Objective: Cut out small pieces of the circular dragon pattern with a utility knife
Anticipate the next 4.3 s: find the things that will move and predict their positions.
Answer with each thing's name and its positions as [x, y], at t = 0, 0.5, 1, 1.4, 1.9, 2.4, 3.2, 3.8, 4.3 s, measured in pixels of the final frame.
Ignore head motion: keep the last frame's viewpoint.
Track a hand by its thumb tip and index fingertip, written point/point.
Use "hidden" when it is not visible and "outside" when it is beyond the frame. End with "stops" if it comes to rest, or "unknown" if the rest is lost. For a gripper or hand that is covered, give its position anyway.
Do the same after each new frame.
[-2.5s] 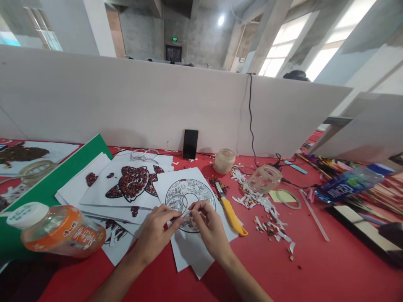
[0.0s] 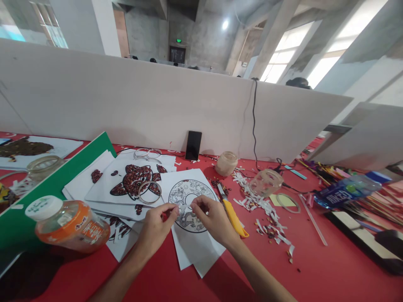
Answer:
yellow utility knife: [231, 214] [231, 214] [231, 214] [231, 214] [231, 214] [231, 214] [229, 207] [212, 233] [205, 238]
short white tape strip: [188, 208] [183, 211] [182, 211] [184, 211] [182, 211] [182, 212] [182, 215] hidden hidden
left hand: [178, 206]/[180, 210] [168, 216]/[177, 214] [167, 219]/[180, 215] [166, 219]/[179, 213] [167, 220]/[182, 216] [170, 221]/[181, 219] [178, 225]/[180, 211] [184, 230]/[178, 206] [183, 230]/[179, 207]
right hand: [192, 202]/[193, 209] [190, 209]/[190, 214] [188, 209]/[188, 212] [192, 206]/[191, 210] [188, 208]/[187, 212] [186, 210]/[188, 210] [226, 206]/[229, 200] [218, 238]/[205, 224] [212, 242]/[199, 231]

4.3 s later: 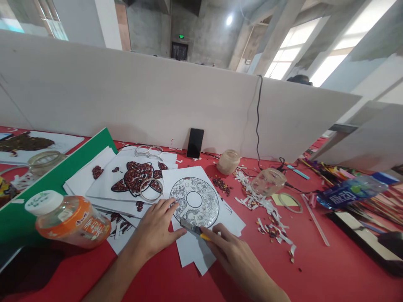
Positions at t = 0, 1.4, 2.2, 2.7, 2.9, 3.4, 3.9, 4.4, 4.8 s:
yellow utility knife: [206, 237] [206, 228] [203, 231] [208, 233] [210, 233] [215, 235] [210, 235] [218, 229] [230, 197]
left hand: [184, 228]/[180, 205] [183, 229]/[180, 205] [178, 218]/[180, 208] [175, 219]/[179, 207] [176, 219]/[179, 207] [178, 221]/[180, 205] [181, 225]/[178, 199] [182, 227]/[178, 199] [154, 197]/[158, 194]
right hand: [213, 241]/[200, 229] [210, 228]/[206, 222] [203, 222]/[197, 220] [185, 211]/[183, 215] [185, 209]/[185, 212] [241, 202]/[230, 191] [215, 237]/[206, 229] [226, 234]/[217, 227] [232, 200]/[231, 195]

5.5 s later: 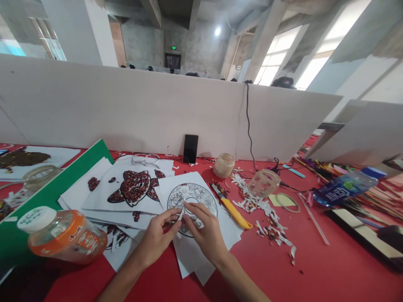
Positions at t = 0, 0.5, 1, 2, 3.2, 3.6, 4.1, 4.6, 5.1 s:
thin roll of white tape: [176, 220] [178, 213] [177, 210] [154, 197] [150, 197] stops
short white tape strip: hidden [187, 216] [189, 218] [192, 222] [191, 228] [185, 222] [183, 219] [187, 227] [188, 229]
left hand: [181, 219]/[182, 212] [181, 219]/[183, 218] [179, 222]/[184, 222] [158, 204]/[161, 202] [190, 229]/[189, 225] [189, 224]/[192, 224] [181, 217]/[182, 224] [182, 228]/[186, 235] [185, 229]/[188, 236]
right hand: [186, 216]/[181, 205] [196, 212]/[196, 216] [187, 222]/[186, 222] [196, 220]/[194, 222] [200, 228]/[193, 226] [198, 231]/[188, 223] [198, 224]/[198, 210] [191, 226]/[189, 227] [191, 227]/[189, 229]

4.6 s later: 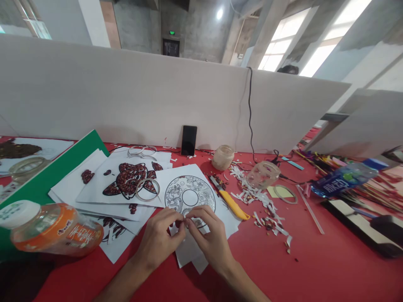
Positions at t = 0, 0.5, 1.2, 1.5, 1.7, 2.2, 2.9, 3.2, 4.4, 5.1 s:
yellow utility knife: [230, 202] [230, 202] [230, 202] [230, 202] [230, 202] [230, 202] [230, 199] [229, 195] [206, 238] [207, 230]
short white tape strip: [184, 219] [186, 221] [184, 204] [180, 209] [179, 214] [180, 213] stops
left hand: [180, 220]/[183, 227] [183, 221]/[185, 228] [180, 233]/[177, 201] [181, 232]/[177, 201] [180, 231]/[177, 201] [180, 231]/[178, 204] [181, 235]/[184, 227] [177, 232]/[179, 215] [184, 234]/[179, 211] [183, 234]/[179, 211]
right hand: [189, 218]/[187, 219] [189, 220]/[187, 221] [187, 200]/[185, 202] [184, 211]/[178, 210] [182, 216]/[176, 214] [182, 219]/[177, 219] [225, 196]/[223, 190] [230, 200]/[226, 192] [214, 242]/[201, 232] [213, 231]/[205, 228]

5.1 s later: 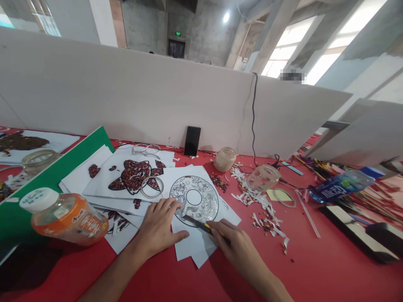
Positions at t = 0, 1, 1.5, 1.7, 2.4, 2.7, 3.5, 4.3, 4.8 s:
thin roll of white tape: [151, 187] [151, 187] [151, 187] [151, 187] [152, 188] [166, 193] [179, 200] [175, 205] [152, 183]
yellow utility knife: [208, 228] [240, 240] [240, 240] [208, 235] [231, 206] [238, 219] stops
short white tape strip: hidden hidden hidden hidden hidden hidden [187, 206] [192, 203] [196, 202]
left hand: [185, 231]/[181, 208] [179, 221]/[181, 208] [180, 225]/[181, 208] [181, 226]/[182, 206] [156, 195]/[160, 190] [166, 195]/[166, 198] [182, 211]/[184, 209] [179, 211]/[182, 216] [167, 198]/[171, 191]
right hand: [214, 229]/[206, 226] [189, 207]/[188, 211] [229, 215]/[219, 207] [210, 239]/[203, 227] [230, 208]/[228, 203] [215, 208]/[212, 201] [193, 206]/[192, 209] [185, 212]/[183, 215] [199, 205]/[194, 200]

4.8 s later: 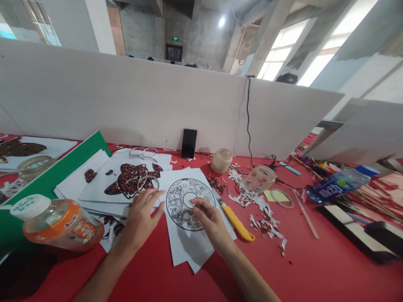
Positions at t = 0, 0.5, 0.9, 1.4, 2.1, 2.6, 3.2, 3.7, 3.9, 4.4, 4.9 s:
short white tape strip: [191, 204] [178, 208] [200, 213] [190, 219] [187, 218] [187, 219] [189, 218] [189, 218] [188, 218] hidden hidden
left hand: [162, 201]/[167, 193] [175, 208]/[176, 212] [173, 207]/[172, 210] [177, 214]/[178, 218] [180, 214]/[181, 218] [179, 215]/[180, 220] [181, 215]/[181, 220] [179, 215]/[180, 221] [179, 215]/[179, 221] [180, 216]/[179, 224] [173, 219]/[183, 215]
right hand: [194, 207]/[190, 202] [186, 213]/[179, 207] [205, 212]/[199, 207] [197, 227]/[189, 222] [199, 226]/[190, 221] [199, 230]/[187, 221] [205, 230]/[191, 215] [198, 232]/[186, 221] [196, 232]/[186, 222] [196, 234]/[186, 221] [201, 234]/[187, 221]

